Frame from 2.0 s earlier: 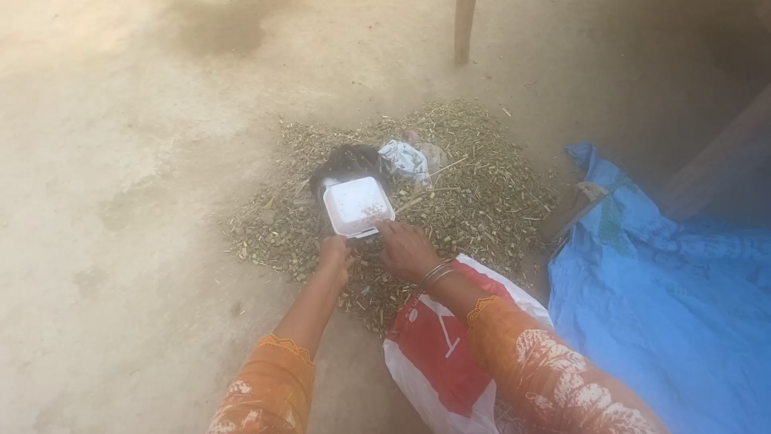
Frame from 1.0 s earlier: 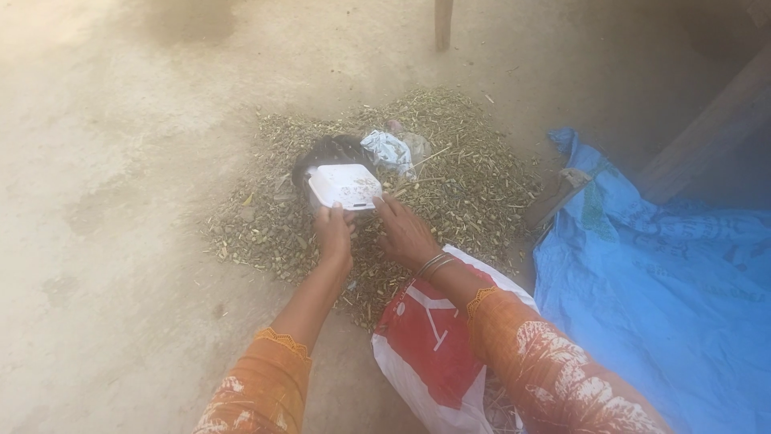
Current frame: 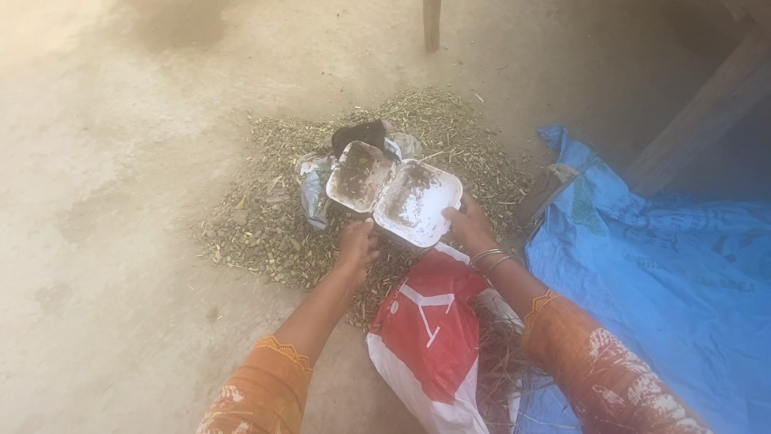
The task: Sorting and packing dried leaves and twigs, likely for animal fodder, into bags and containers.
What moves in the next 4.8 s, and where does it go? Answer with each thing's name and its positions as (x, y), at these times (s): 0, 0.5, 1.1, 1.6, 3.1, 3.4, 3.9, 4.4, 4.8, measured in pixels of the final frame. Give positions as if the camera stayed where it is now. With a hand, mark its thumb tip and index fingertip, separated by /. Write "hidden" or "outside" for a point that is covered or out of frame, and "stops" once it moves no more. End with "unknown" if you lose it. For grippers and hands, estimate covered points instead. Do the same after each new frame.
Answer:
white foam clamshell container: (393, 193) (422, 211) (453, 217) (453, 216) (432, 208) (444, 206) (436, 212) (473, 194) (474, 192)
left hand: (369, 222)/(365, 222) (384, 223)/(387, 225) (421, 238)/(385, 230) (419, 236)/(395, 214) (407, 222)/(388, 213) (421, 219)/(405, 216) (410, 220)/(407, 218) (425, 222)/(418, 216) (433, 219)/(433, 213)
right hand: (445, 211)/(449, 194) (483, 220)/(476, 219) (521, 232)/(514, 230) (515, 230)/(509, 224) (466, 233)/(471, 212) (442, 248)/(445, 220) (468, 214)/(466, 206) (502, 184)/(496, 181) (507, 180)/(499, 180)

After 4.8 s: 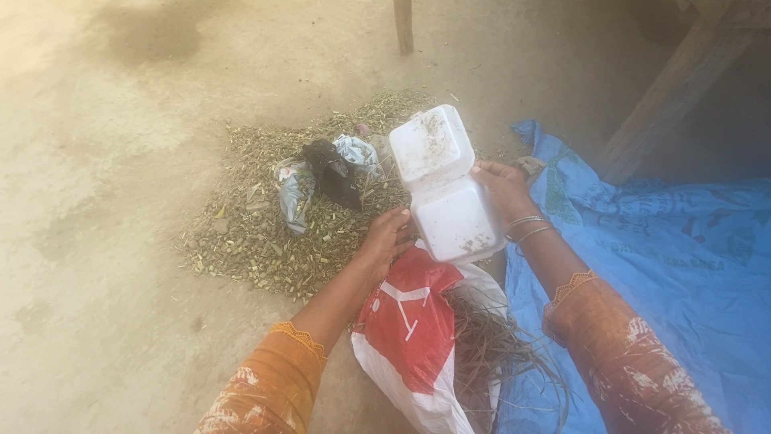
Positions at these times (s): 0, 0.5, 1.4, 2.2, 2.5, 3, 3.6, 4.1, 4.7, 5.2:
white foam clamshell container: (445, 184) (441, 223) (457, 222) (442, 193) (432, 201) (421, 202) (446, 217) (450, 213) (438, 204) (435, 210)
left hand: (406, 213)/(408, 208) (397, 208)/(403, 206) (408, 222)/(414, 217) (420, 204)/(432, 215) (406, 218)/(416, 220) (396, 225)/(398, 215) (409, 230)/(413, 215) (408, 228)/(421, 221) (412, 233)/(395, 203) (410, 224)/(404, 206)
right hand: (474, 171)/(467, 172) (466, 187)/(452, 193) (478, 181)/(469, 185) (431, 243)/(428, 224) (431, 272)/(420, 234) (502, 264)/(510, 210) (496, 256)/(499, 231) (507, 238)/(499, 225) (519, 229)/(497, 229) (512, 246)/(504, 237)

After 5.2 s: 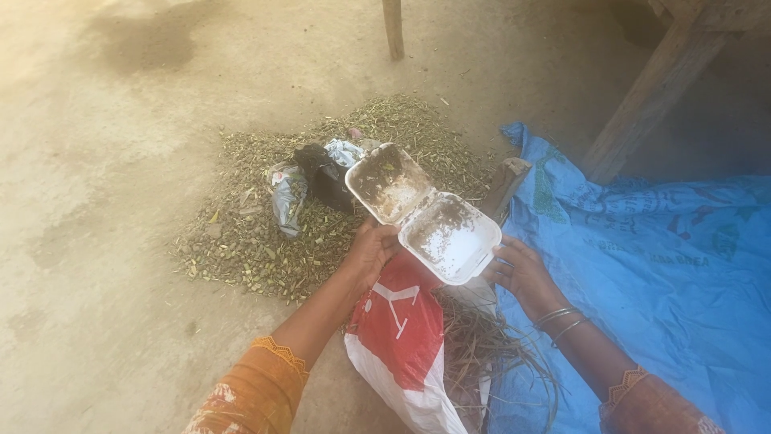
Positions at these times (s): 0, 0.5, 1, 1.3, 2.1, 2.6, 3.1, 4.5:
left hand: (398, 228)/(392, 210) (398, 219)/(405, 223) (402, 223)/(412, 223) (402, 223)/(411, 222) (399, 226)/(388, 212) (397, 228)/(402, 217) (404, 236)/(409, 247) (415, 222)/(401, 212)
right hand: (498, 247)/(491, 238) (494, 251)/(487, 237) (497, 248)/(497, 235) (498, 247)/(498, 234) (498, 246)/(500, 216) (477, 244)/(492, 216) (465, 258)/(480, 198) (474, 215)/(472, 228)

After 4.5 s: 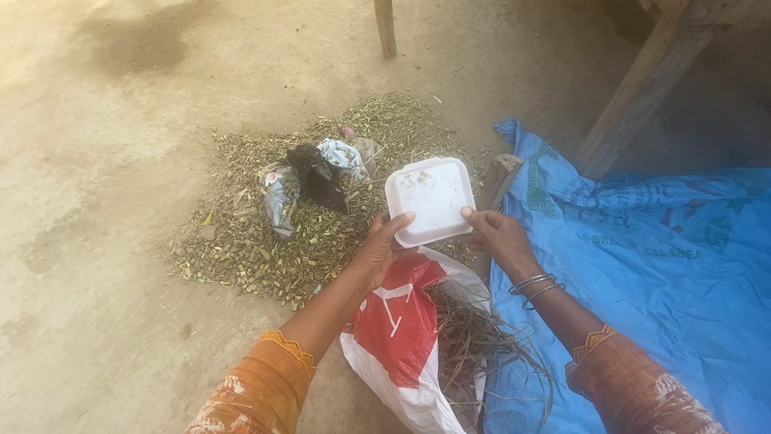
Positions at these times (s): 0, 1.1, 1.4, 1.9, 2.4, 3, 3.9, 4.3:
white foam clamshell container: (430, 201) (434, 215) (433, 215) (435, 216) (433, 217) (436, 232) (447, 232) (446, 232)
left hand: (410, 218)/(396, 208) (415, 220)/(410, 218) (418, 223)/(408, 221) (424, 227)/(408, 219) (416, 228)/(414, 228) (420, 240)/(413, 233) (434, 221)/(423, 217) (430, 218)/(427, 216)
right hand: (468, 211)/(467, 223) (466, 216)/(457, 225) (465, 219)/(455, 226) (457, 223)/(457, 224) (456, 223)/(457, 220) (462, 215)/(460, 227) (463, 224)/(468, 220) (462, 226)/(469, 221)

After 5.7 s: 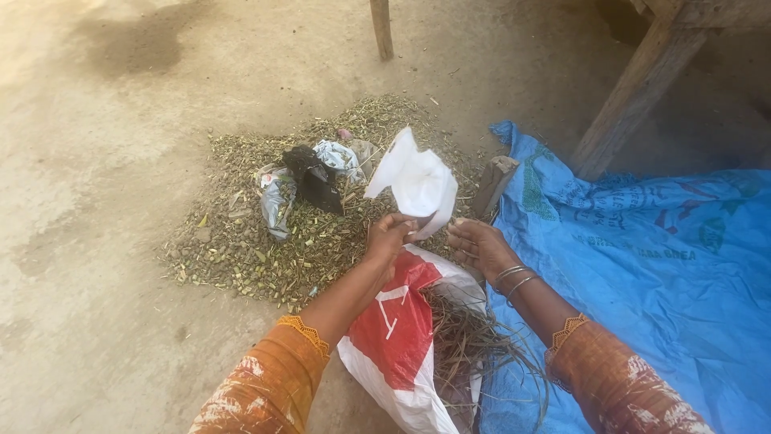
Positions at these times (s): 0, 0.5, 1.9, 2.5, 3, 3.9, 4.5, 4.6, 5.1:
white foam clamshell container: (414, 184) (467, 196) (469, 237) (468, 224) (472, 207) (472, 217) (475, 218) (478, 213) (464, 217)
left hand: (412, 225)/(413, 220) (420, 236)/(421, 229) (446, 229)/(446, 223) (438, 221)/(438, 213) (459, 201)/(457, 210) (451, 223)/(440, 211) (450, 228)/(439, 215) (453, 225)/(442, 216) (449, 215)/(435, 207)
right hand: (460, 221)/(453, 223) (464, 239)/(464, 227) (495, 237)/(507, 214) (493, 231)/(497, 219) (489, 233)/(485, 204) (481, 231)/(492, 217) (479, 234)/(500, 212) (483, 232)/(501, 207) (477, 235)/(489, 211)

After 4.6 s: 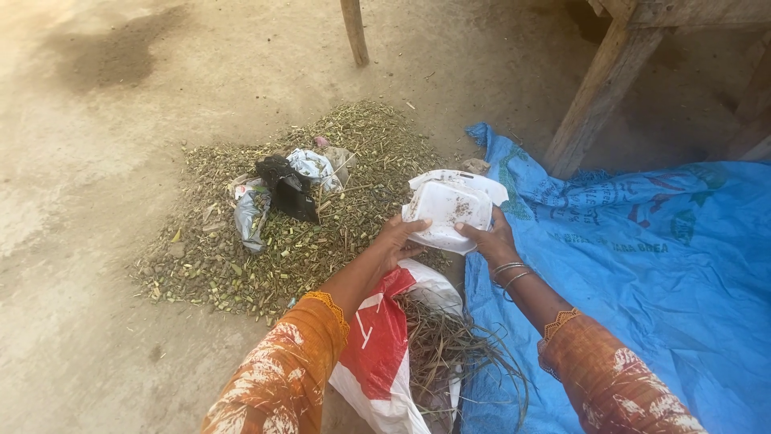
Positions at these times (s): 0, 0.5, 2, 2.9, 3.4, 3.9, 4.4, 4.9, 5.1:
white foam clamshell container: (453, 211) (439, 215) (451, 212) (458, 221) (465, 210) (451, 199) (451, 199) (448, 189) (439, 194)
left hand: (429, 223)/(420, 216) (424, 214)/(412, 207) (424, 221)/(412, 207) (427, 226)/(420, 206) (436, 219)/(409, 197) (426, 216)/(414, 206) (425, 214)/(413, 205) (429, 212)/(409, 199) (417, 215)/(400, 198)
right hand: (458, 229)/(475, 204) (451, 233)/(463, 208) (464, 212)/(472, 210) (471, 216)/(476, 218) (473, 214)/(486, 211) (464, 205)/(471, 204) (463, 210)/(476, 209) (461, 206)/(462, 204) (497, 198)/(475, 203)

